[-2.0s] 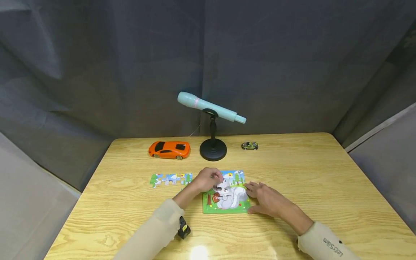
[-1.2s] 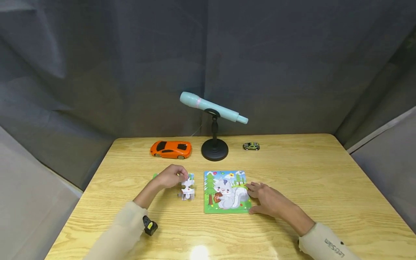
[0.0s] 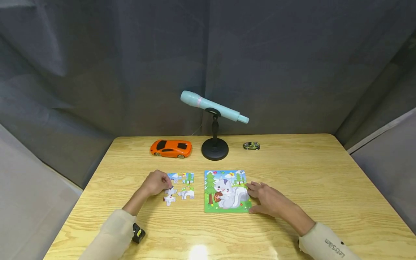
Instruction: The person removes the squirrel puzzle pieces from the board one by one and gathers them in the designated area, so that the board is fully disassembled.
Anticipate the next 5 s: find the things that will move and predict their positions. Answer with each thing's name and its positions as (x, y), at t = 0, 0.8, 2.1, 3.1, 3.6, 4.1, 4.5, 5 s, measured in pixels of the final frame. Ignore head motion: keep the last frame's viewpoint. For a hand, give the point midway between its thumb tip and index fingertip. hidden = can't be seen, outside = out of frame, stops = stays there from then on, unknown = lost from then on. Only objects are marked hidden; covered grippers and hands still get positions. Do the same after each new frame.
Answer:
left hand: (177, 184) (193, 170) (222, 189) (223, 184) (223, 183) stops

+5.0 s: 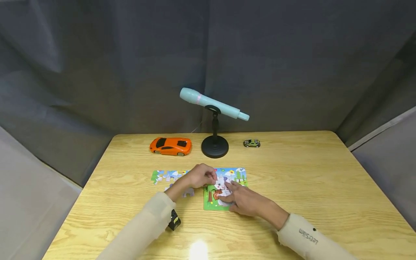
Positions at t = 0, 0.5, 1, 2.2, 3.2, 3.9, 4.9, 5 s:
tree and squirrel cheek puzzle piece: (212, 186) (207, 176) (174, 175) (154, 191) stops
left hand: (221, 179) (212, 169) (181, 168) (161, 183) (193, 171) (225, 180) (241, 196) (241, 196)

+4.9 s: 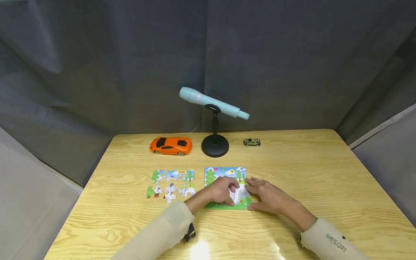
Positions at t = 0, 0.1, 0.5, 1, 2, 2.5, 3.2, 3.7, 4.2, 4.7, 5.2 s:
tail and grass corner puzzle piece: (242, 201) (242, 201) (243, 200) (241, 199) (218, 198) (194, 204) (188, 209) stops
left hand: (241, 195) (241, 195) (241, 195) (244, 187) (222, 186) (200, 192) (194, 198) (196, 193) (222, 188) (232, 193) (231, 195)

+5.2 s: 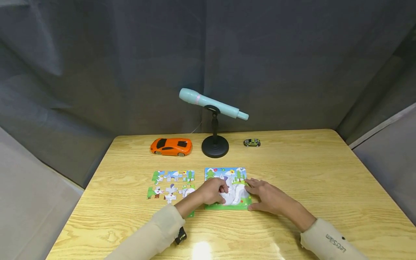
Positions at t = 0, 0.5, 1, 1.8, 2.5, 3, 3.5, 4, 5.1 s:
squirrel body puzzle piece: (228, 200) (228, 200) (227, 198) (189, 197) (169, 209) stops
left hand: (231, 196) (232, 193) (230, 189) (193, 188) (174, 198) (175, 202) (180, 195) (209, 183) (222, 195)

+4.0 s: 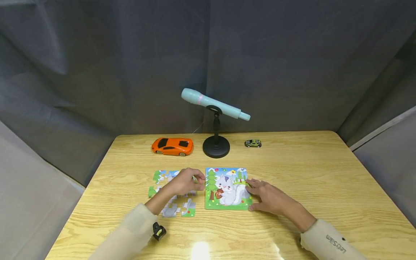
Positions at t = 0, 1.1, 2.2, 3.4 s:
tree trunk and acorn corner puzzle piece: (213, 198) (216, 198) (187, 193) hidden
left hand: (210, 183) (223, 195) (194, 182) unknown

